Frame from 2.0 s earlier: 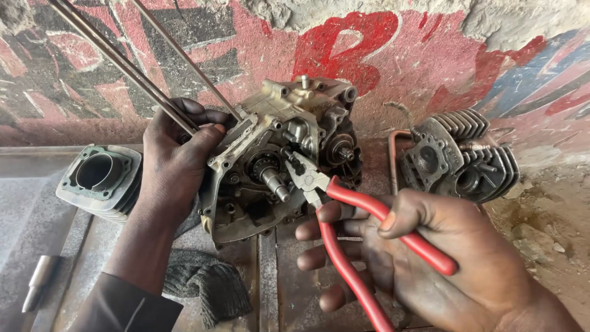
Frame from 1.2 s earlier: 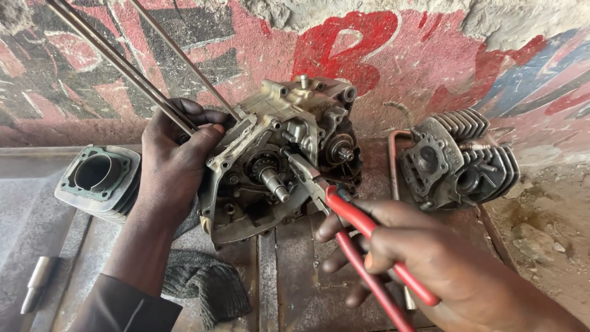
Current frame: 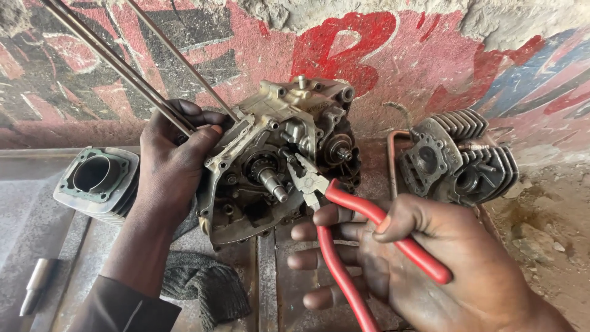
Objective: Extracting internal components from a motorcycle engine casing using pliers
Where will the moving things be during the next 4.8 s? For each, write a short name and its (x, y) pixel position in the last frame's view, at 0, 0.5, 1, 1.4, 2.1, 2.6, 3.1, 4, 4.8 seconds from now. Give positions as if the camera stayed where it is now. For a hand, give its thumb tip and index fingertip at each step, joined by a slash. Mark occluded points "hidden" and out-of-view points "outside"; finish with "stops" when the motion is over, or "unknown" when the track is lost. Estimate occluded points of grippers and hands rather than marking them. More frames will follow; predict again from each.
right hand: (385, 231)/(317, 220) (390, 223)/(321, 217) (367, 263)/(319, 237) (389, 222)/(319, 216) (378, 241)/(310, 225) (394, 216)/(321, 217) (362, 270)/(327, 242) (398, 218)/(336, 211) (395, 224)/(321, 216)

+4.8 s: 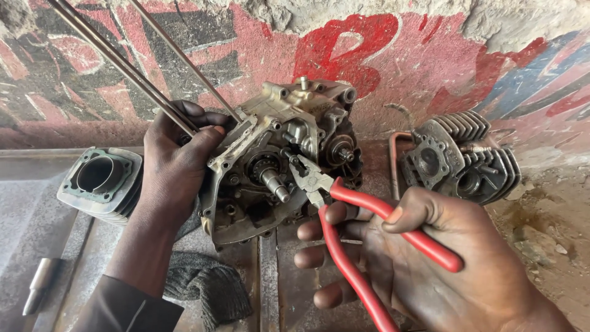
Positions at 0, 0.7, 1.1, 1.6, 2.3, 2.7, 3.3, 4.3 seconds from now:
small dark bolt: (289, 155) (289, 156) (286, 156) (287, 158) (289, 155) (289, 155) (290, 154) (282, 131)
right hand: (396, 226)/(322, 217) (373, 251)/(327, 229) outside/(341, 259) (356, 288)/(368, 276) (398, 235)/(336, 223) (400, 229)/(325, 223) (401, 224)/(344, 215) (387, 268)/(327, 212)

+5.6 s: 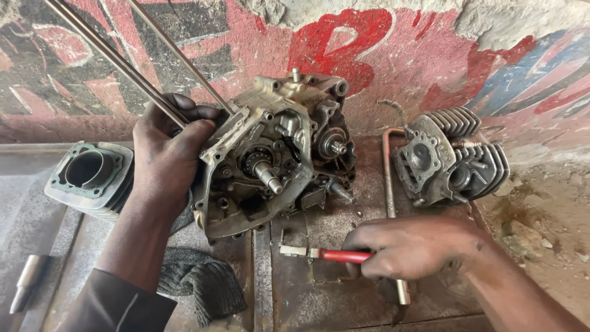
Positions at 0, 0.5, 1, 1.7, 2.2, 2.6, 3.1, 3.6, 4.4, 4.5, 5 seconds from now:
red-handled pliers: (332, 255) (305, 260) (274, 232) (243, 224) (252, 244) (262, 246) (257, 241) (267, 240) (263, 236) (265, 237) (267, 238)
right hand: (369, 271)/(364, 266) (365, 280)/(322, 261) (341, 284)/(302, 266) (299, 263)/(261, 251) (315, 300)/(250, 244) (335, 311)/(269, 268) (341, 315)/(281, 279) (319, 308)/(255, 268) (336, 276)/(242, 251) (330, 285)/(236, 260) (326, 292)/(244, 256)

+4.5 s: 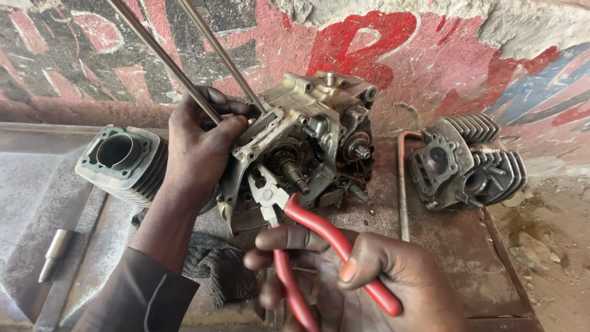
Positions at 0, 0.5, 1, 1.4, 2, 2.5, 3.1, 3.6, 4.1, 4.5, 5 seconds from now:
right hand: (353, 272)/(261, 243) (348, 278)/(267, 242) (363, 264)/(268, 233) (349, 297)/(262, 251) (353, 276)/(263, 241) (359, 279)/(267, 240) (336, 310)/(266, 269) (359, 273)/(273, 243) (334, 311)/(264, 262) (354, 292)/(262, 253) (344, 289)/(271, 249)

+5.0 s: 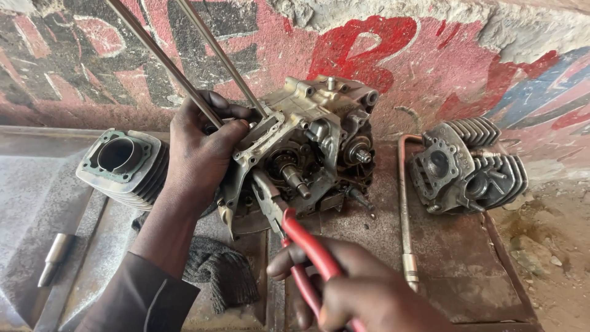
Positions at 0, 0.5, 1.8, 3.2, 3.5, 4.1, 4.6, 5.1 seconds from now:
right hand: (345, 293)/(272, 252) (357, 279)/(267, 241) (349, 283)/(262, 244) (359, 277)/(272, 243) (331, 318)/(268, 271) (365, 264)/(281, 237) (332, 306)/(266, 264) (338, 287)/(260, 250)

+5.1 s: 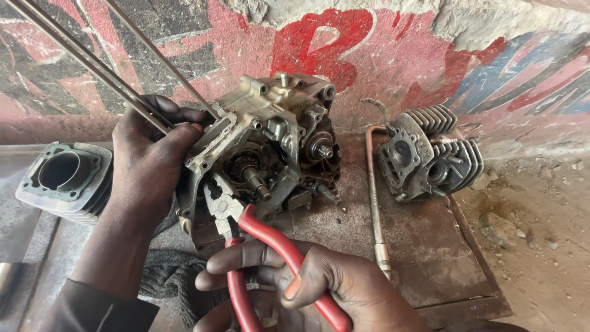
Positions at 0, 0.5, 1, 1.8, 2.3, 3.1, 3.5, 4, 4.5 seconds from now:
red-handled pliers: (244, 235) (248, 237) (242, 241) (250, 234) (248, 236) (247, 236) (247, 231) (250, 232) (257, 235)
right hand: (296, 294)/(216, 262) (301, 307)/(232, 246) (311, 302)/(219, 268) (327, 282)/(231, 261) (320, 286)/(222, 260) (314, 297)/(224, 267) (323, 271)/(232, 253) (324, 277)/(234, 265) (315, 300)/(241, 259)

